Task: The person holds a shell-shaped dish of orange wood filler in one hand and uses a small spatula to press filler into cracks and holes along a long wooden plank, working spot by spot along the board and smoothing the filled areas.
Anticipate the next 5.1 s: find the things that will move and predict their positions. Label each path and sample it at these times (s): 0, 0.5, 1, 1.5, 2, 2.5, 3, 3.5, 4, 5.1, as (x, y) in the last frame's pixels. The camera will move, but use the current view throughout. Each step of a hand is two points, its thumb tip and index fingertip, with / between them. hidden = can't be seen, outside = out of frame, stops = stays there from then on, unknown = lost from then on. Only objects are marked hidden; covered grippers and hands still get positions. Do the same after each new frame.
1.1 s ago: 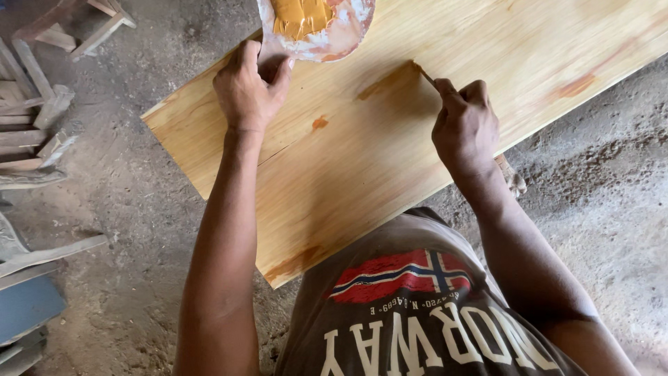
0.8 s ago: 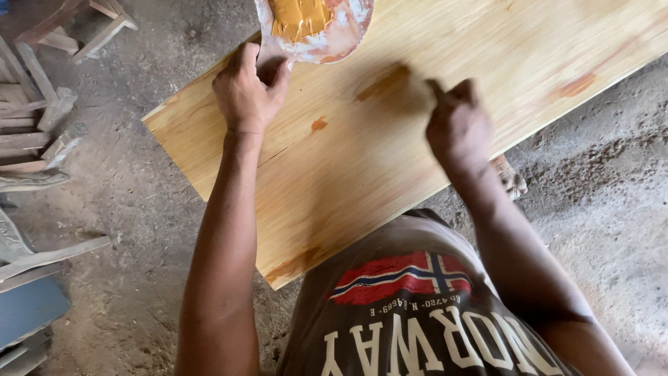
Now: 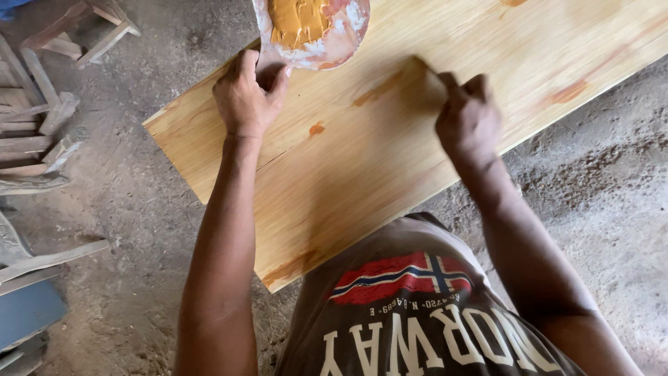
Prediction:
shell-shaped dish of orange filler: (309, 29) (310, 22) (309, 22) (308, 16) (307, 16) (310, 20) (307, 15) (308, 14) (305, 25) (302, 14)
small spatula: (429, 70) (425, 71) (412, 87) (485, 43) (402, 97) (471, 52) (439, 59) (476, 53) (470, 38) (444, 57)
right hand: (446, 98)/(434, 84) (450, 78)/(438, 71) (445, 86)/(427, 80) (507, 46)/(500, 42) (439, 102)/(425, 79) (474, 77)/(470, 65) (454, 74)/(456, 74) (496, 60)/(487, 55) (490, 73)/(482, 43) (477, 70)/(459, 50)

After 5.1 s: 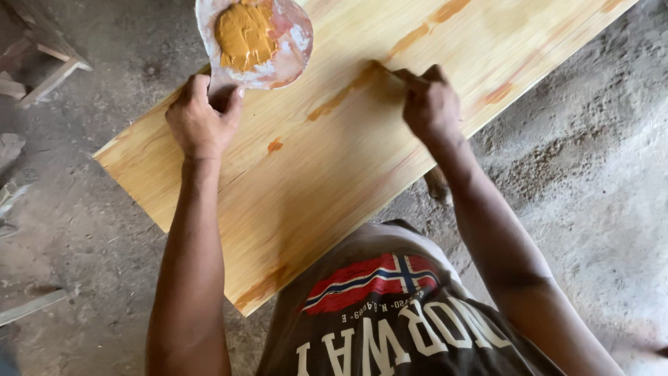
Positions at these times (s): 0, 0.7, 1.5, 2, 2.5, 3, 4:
small spatula: (389, 72) (432, 37) (429, 48) (460, 23) (405, 66) outside (417, 49)
left hand: (242, 89)/(212, 87) (244, 92)/(212, 89) (242, 91)/(213, 86) (241, 94)/(211, 87) (239, 96)/(208, 89) (232, 98)/(201, 92) (231, 98)/(200, 91)
right hand: (420, 82)/(402, 65) (447, 65)/(441, 40) (449, 41)/(440, 38) (464, 20)/(461, 23) (438, 65)/(427, 54) (484, 15)/outside (442, 53)/(428, 49)

